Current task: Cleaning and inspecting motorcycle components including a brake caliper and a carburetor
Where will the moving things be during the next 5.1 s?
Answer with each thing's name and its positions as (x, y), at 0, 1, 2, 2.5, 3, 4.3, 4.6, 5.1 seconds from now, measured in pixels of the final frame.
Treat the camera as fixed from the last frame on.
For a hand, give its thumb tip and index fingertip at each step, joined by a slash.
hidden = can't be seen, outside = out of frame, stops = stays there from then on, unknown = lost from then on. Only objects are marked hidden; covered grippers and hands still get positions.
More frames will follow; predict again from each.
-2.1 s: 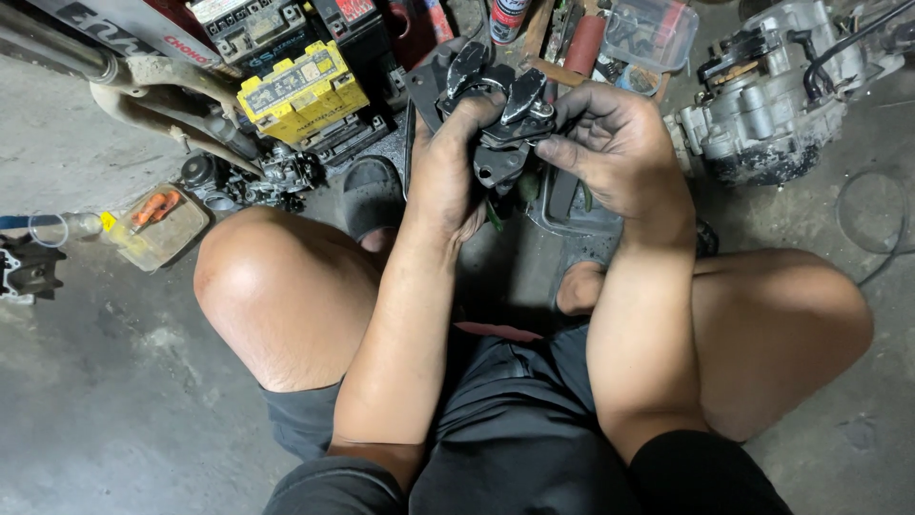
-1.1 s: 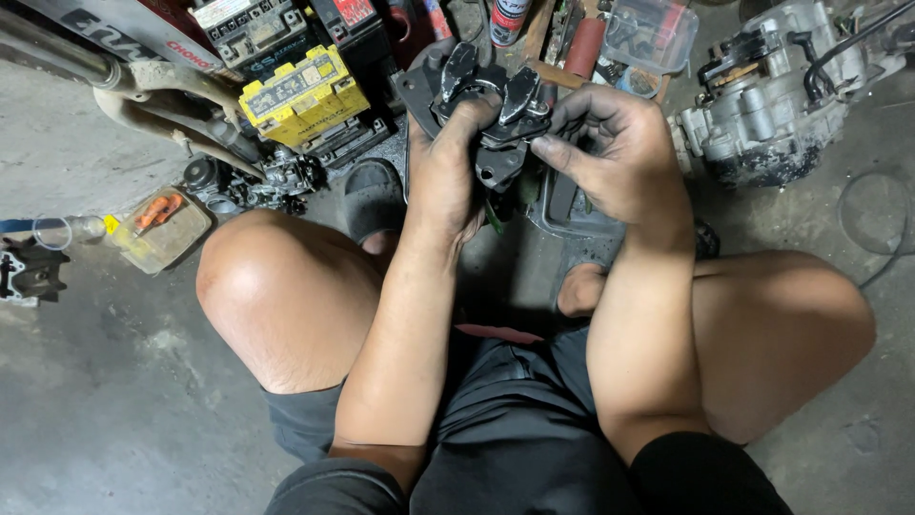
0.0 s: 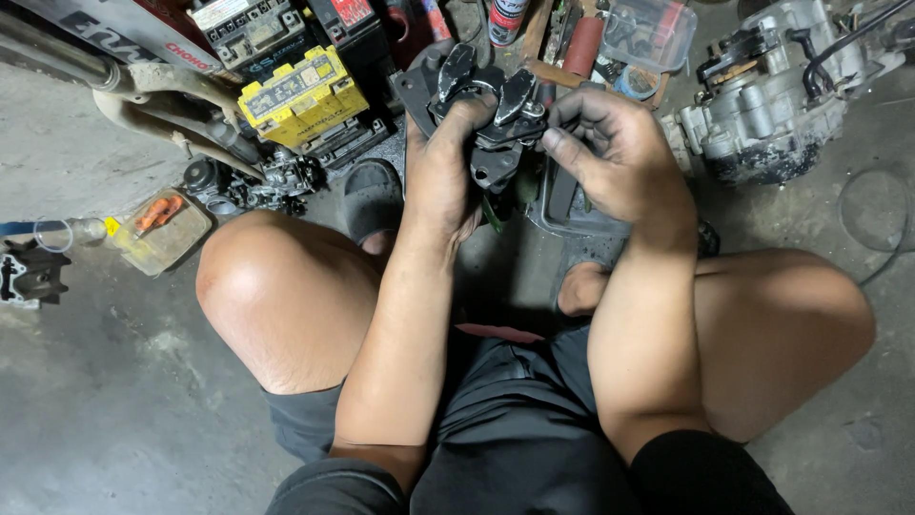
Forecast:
black brake caliper: (475, 113) (473, 110) (465, 107) (468, 108) (467, 111) (456, 108) stops
left hand: (488, 102)/(451, 54) (487, 97)/(445, 53) (475, 98)/(418, 50) (479, 96)/(424, 53) (468, 95)/(441, 71) (458, 92)/(414, 56) (450, 92)/(424, 66) (451, 89)/(439, 66)
right hand: (548, 136)/(548, 130) (537, 138)/(546, 123) (529, 128)/(544, 129) (534, 131)/(546, 133) (527, 141)/(537, 110) (518, 116)/(529, 126) (512, 126)/(521, 129) (509, 129)/(516, 121)

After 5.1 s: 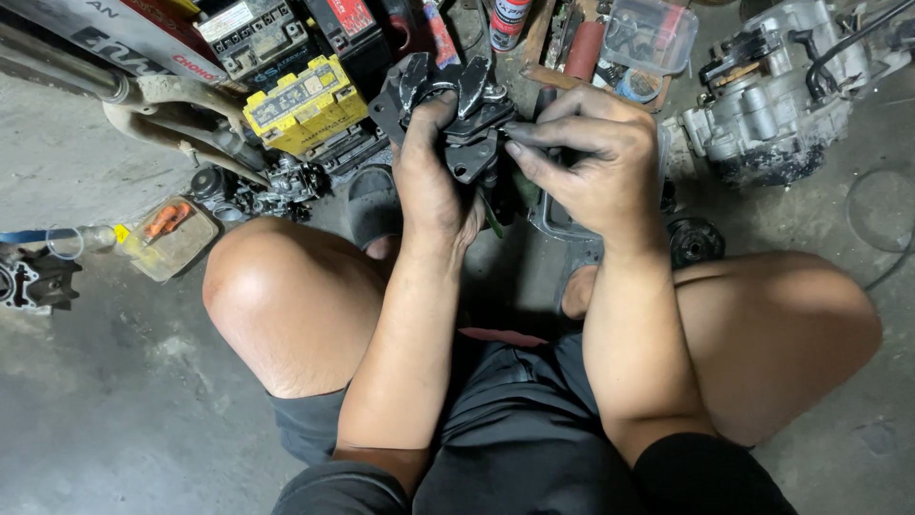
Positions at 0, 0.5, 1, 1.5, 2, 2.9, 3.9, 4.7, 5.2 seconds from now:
black brake caliper: (449, 116) (471, 120) (476, 119) (496, 120) (567, 128) (623, 144) (617, 135) (587, 123) (559, 123)
small metal retaining clip: hidden hidden hidden hidden hidden hidden hidden (653, 125) (621, 128)
left hand: (448, 99)/(436, 76) (467, 102)/(473, 100) (470, 106)/(481, 102) (492, 101)/(508, 110) (561, 102)/(572, 113) (620, 127)/(625, 134) (613, 112)/(619, 119) (589, 108)/(596, 105) (562, 113)/(557, 99)
right hand: (506, 138)/(513, 130) (518, 155)/(534, 125) (522, 169)/(538, 125) (535, 160)/(554, 124) (647, 119)/(643, 121) (618, 183)/(613, 179) (673, 131)/(668, 126) (659, 129)/(675, 121) (632, 133)/(636, 127)

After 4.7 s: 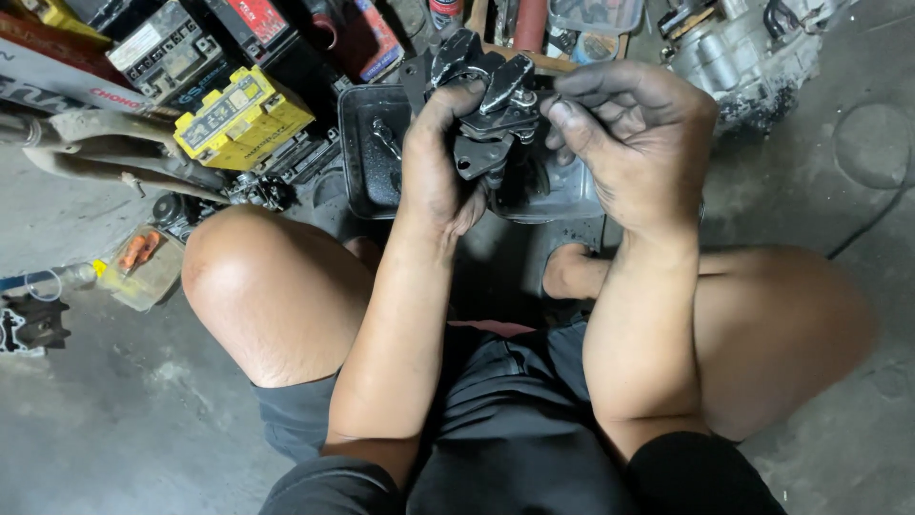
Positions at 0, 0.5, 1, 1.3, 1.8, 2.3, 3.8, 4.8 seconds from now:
black brake caliper: (479, 103) (446, 108) (439, 108) (439, 105) (442, 101) (445, 102) (424, 102) (441, 111)
small metal retaining clip: (542, 97) (507, 105) (494, 113) (495, 108) (495, 108) (498, 113) (500, 89) (514, 119)
left hand: (477, 87)/(486, 83) (446, 97)/(440, 83) (442, 95)/(424, 69) (444, 93)/(419, 61) (446, 93)/(411, 54) (457, 93)/(403, 30) (450, 90)/(366, 38) (462, 106)/(396, 29)
right hand: (550, 101)/(563, 90) (520, 109)/(520, 103) (504, 95)/(509, 108) (502, 93)/(518, 102) (503, 102)/(518, 102) (512, 106)/(524, 105) (513, 91)/(524, 100) (517, 126)/(529, 109)

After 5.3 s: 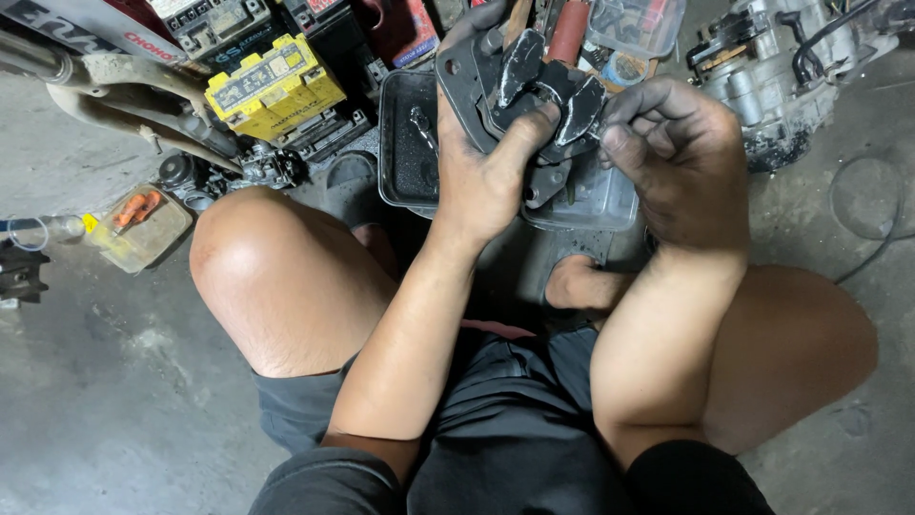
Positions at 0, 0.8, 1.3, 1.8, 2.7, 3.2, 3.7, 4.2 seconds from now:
black brake caliper: (526, 106) (513, 101) (512, 101) (505, 100) (508, 98) (504, 96) (510, 93) (508, 70)
small metal retaining clip: (598, 132) (583, 123) (582, 122) (575, 118) (581, 114) hidden hidden hidden
left hand: (551, 105)/(496, 15) (528, 96)/(495, 63) (526, 96)/(491, 44) (517, 96)/(485, 62) (523, 96)/(487, 56) (517, 97)/(488, 68) (452, 57)/(503, 55) (482, 64)/(451, 25)
right hand: (607, 131)/(615, 125) (585, 122)/(597, 110) (586, 127)/(593, 110) (581, 120)/(602, 116) (592, 116)/(593, 104) (606, 120)/(608, 87) (516, 198)/(572, 38) (555, 131)/(583, 22)

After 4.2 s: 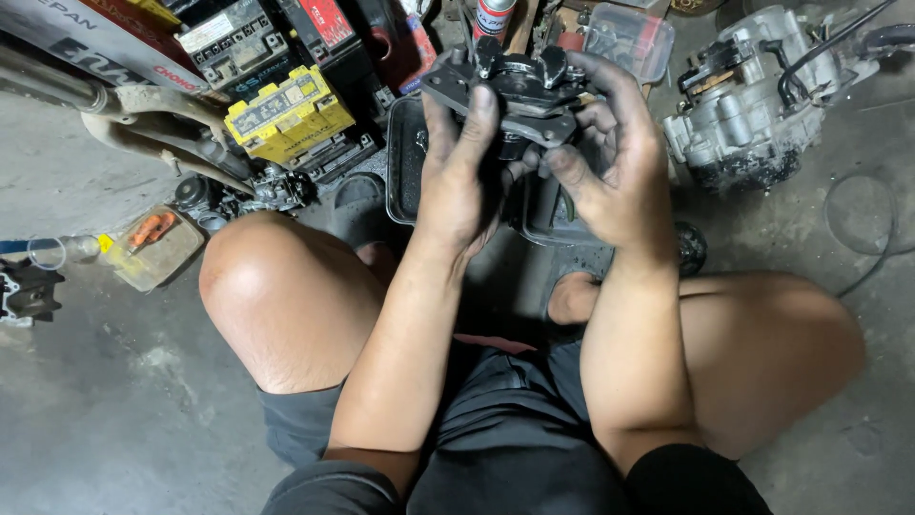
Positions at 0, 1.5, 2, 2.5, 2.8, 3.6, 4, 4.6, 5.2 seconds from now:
black brake caliper: (508, 100) (487, 132) (465, 131) (501, 129) (551, 129) (558, 106) (500, 107) (467, 122) (430, 132)
left hand: (484, 95)/(455, 61) (485, 132)/(472, 83) (431, 106)/(444, 98) (395, 82)/(417, 74) (429, 101)/(434, 68) (471, 112)/(457, 42) (523, 147)/(463, 78) (478, 98)/(441, 88) (357, 102)/(418, 70)
right hand: (550, 155)/(574, 58) (534, 132)/(509, 83) (477, 135)/(474, 74) (526, 116)/(507, 72) (552, 85)/(521, 62) (602, 52)/(544, 49) (568, 83)/(526, 97) (589, 82)/(563, 57) (513, 172)/(515, 170)

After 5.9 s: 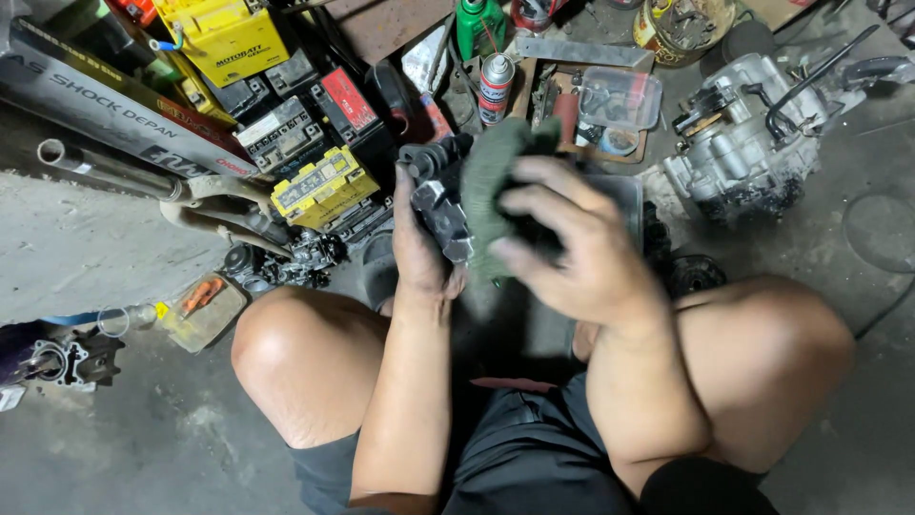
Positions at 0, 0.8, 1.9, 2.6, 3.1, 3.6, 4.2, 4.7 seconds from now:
black brake caliper: (446, 203) (456, 212) (474, 221) (464, 222) (456, 208) (454, 211) (455, 200) (436, 196)
green rag: (495, 186) (499, 189) (533, 197) (494, 198) (501, 206) (510, 200) (515, 212) (490, 207)
left hand: (398, 145)/(458, 139) (413, 144)/(452, 151) (446, 182)/(467, 146) (423, 175)/(468, 147) (387, 154)/(465, 145) (392, 172)/(460, 145) (404, 164)/(468, 147) (381, 179)/(426, 152)
right hand: (500, 246)/(505, 207) (509, 228)/(517, 201) (518, 192)/(537, 187) (489, 229)/(477, 203) (493, 230)/(486, 196) (509, 221)/(507, 200) (514, 231)/(502, 208) (503, 227)/(478, 208)

